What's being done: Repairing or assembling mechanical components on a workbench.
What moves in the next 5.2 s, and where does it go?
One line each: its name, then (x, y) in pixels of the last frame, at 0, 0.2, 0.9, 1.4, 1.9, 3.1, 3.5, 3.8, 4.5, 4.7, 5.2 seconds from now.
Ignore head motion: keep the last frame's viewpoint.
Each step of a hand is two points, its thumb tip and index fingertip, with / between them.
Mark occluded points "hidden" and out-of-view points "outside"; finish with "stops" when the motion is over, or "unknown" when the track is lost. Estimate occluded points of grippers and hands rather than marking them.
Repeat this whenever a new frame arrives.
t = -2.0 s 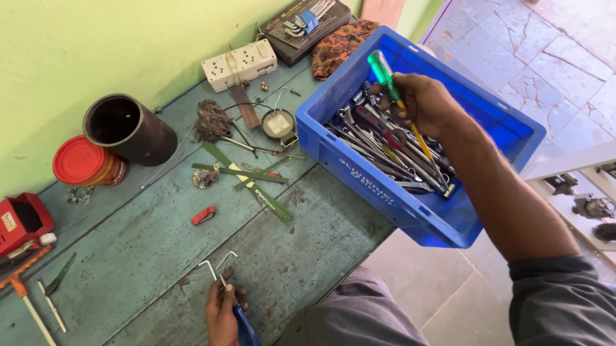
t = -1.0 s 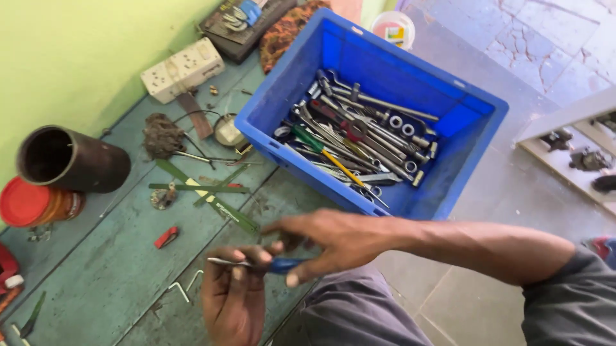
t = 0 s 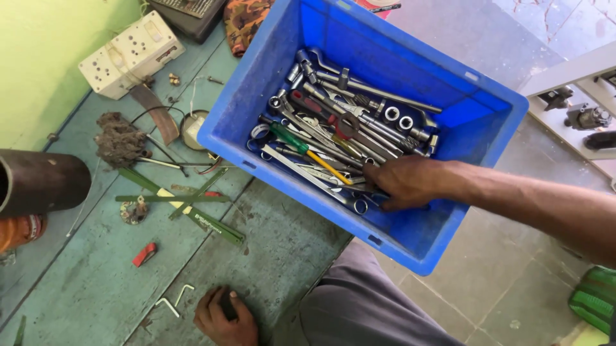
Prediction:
blue-handled pliers: (377, 195) hidden hidden hidden hidden hidden hidden hidden hidden (403, 214) (403, 214)
short white blade strip: outside outside outside outside outside hidden (63, 337) (149, 335) (343, 174) hidden hidden
short green blade piece: (20, 332) (20, 332) (20, 332) (20, 332) (20, 332) (26, 330) (54, 324) (145, 325) (268, 261) (281, 253) (301, 238)
left hand: (232, 293)/(224, 288) (233, 295)/(225, 291) outside outside outside (34, 338)/outside (61, 340)/outside (150, 343)/(143, 345) (291, 277)/(286, 276) (300, 269)/(293, 270) (319, 252)/(316, 252)
right hand: (383, 210)/(376, 182) (366, 194)/(368, 169) (272, 261)/(269, 250) (252, 294)/(246, 283) (253, 288)/(247, 275) (254, 281)/(252, 275) (248, 285)/(244, 278) (253, 288)/(251, 279) (359, 202)/(362, 205) (395, 166)/(392, 162) (364, 199)/(355, 183)

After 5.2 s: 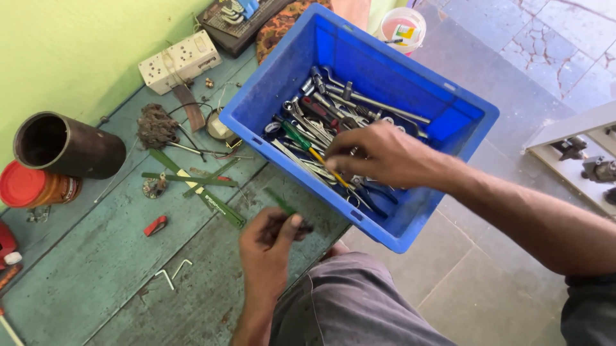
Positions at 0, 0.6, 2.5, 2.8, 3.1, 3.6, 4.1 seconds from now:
small blue-handled wire cutters: hidden hidden outside outside (139, 332) (146, 327) (279, 207)
left hand: (296, 217)/(294, 218) (247, 259)/(246, 251) outside outside (128, 335)/(132, 326) (146, 334)/(133, 340) (176, 311)/(172, 301)
right hand: (335, 169)/(332, 159) (388, 185)/(393, 183) unknown

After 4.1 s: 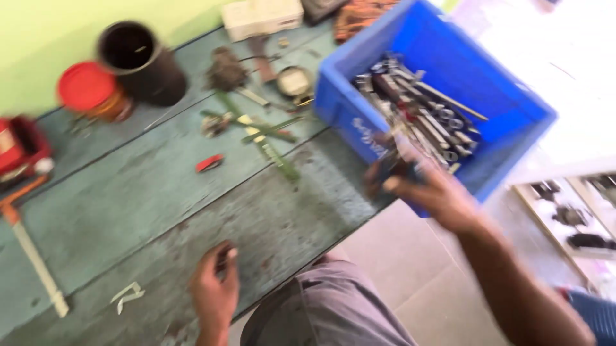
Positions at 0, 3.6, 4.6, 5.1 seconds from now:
orange T-handle socket wrench: (24, 238) (24, 238) (78, 251) (73, 247)
folding metal feeler gauge: hidden (48, 250) (53, 259) (66, 268)
left hand: (233, 252)/(227, 243) (69, 249)/(54, 256) (87, 257)/(72, 255) (189, 244)/(164, 234)

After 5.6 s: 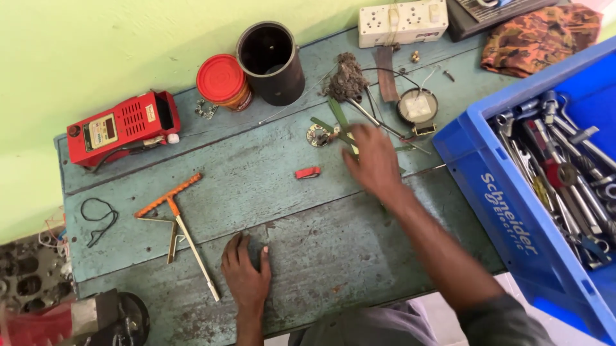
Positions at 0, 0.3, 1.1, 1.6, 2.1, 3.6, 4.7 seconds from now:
dirty wad of cotton waste: (346, 79) (337, 84) (257, 264) (255, 235) (255, 224) (240, 230) (240, 252)
brown sandpaper strip: (386, 74) (386, 74) (386, 74) (386, 74) (381, 55) (315, 204) (315, 204)
small red-handled blade tool: (390, 162) (390, 162) (390, 162) (390, 162) (390, 162) (390, 162) (423, 237)
left hand: (265, 249)/(246, 236) (266, 252)/(248, 239) (283, 267)/(253, 248) (278, 237)/(260, 229) (273, 229)/(266, 219) (265, 232)/(259, 222) (294, 251)/(288, 239)
right hand: (344, 150)/(348, 132) (330, 92)/(336, 66) (270, 251)/(263, 232) (364, 171)/(366, 163) (352, 82)/(373, 58) (356, 193)/(361, 176) (427, 248)/(421, 242)

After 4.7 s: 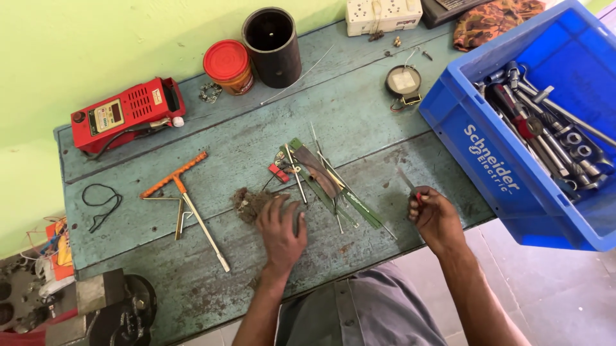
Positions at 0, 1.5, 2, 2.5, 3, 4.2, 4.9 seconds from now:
brown sandpaper strip: (318, 171) (243, 169) (234, 169) stops
wide green hacksaw blade with tape: (337, 185) (331, 164) (391, 172) (378, 174) (381, 170) (381, 170) (384, 183)
narrow green hacksaw blade: (325, 199) (325, 199) (325, 199) (325, 199) (325, 199) (313, 167) (328, 205)
shorter narrow green hacksaw blade: (366, 123) (366, 123) (366, 123) (340, 176) (332, 174) (312, 211) (313, 215)
left hand: (301, 212)/(294, 201) (242, 174)/(239, 159) (323, 196)/(310, 191) (348, 186)/(325, 167) (341, 190)/(310, 164) (292, 205)/(288, 195) (307, 236)/(297, 236)
right hand: (422, 199)/(416, 195) (344, 180)/(348, 171) (396, 186)/(393, 186) (384, 191)/(383, 189) (376, 190)/(373, 187) (377, 189)/(374, 184) (379, 195)/(379, 193)

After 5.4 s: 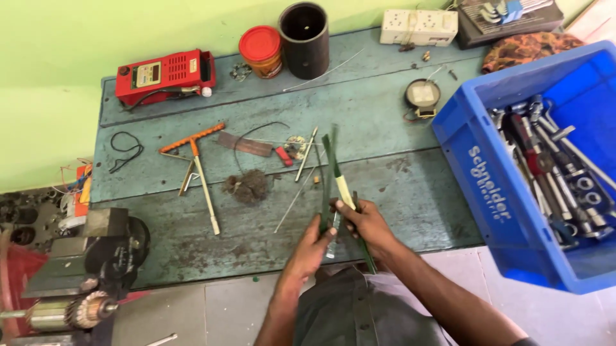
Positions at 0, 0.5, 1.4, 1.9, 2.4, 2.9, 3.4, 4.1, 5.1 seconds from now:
wide green hacksaw blade with tape: (346, 194) (387, 174) (373, 182) (380, 165) (355, 186) (370, 191) (360, 192) (347, 189) (357, 170)
narrow green hacksaw blade: (328, 187) (374, 174) (359, 179) (392, 188) (381, 179) (363, 164) (355, 166) hidden hidden
left hand: (335, 229)/(333, 222) (374, 216)/(370, 220) (371, 141)/(365, 144) (379, 122)/(382, 133) (353, 140)/(362, 140) (354, 157)/(349, 151) (365, 181)/(366, 175) (342, 167)/(353, 166) (368, 172)/(373, 173)
right hand: (342, 203)/(334, 206) (380, 184)/(368, 183) (382, 186)/(358, 190) (388, 184)/(380, 181) (376, 172)/(372, 170) (363, 184)/(357, 180) (370, 194)/(365, 184) (381, 170)/(390, 156) (366, 205)/(365, 214)

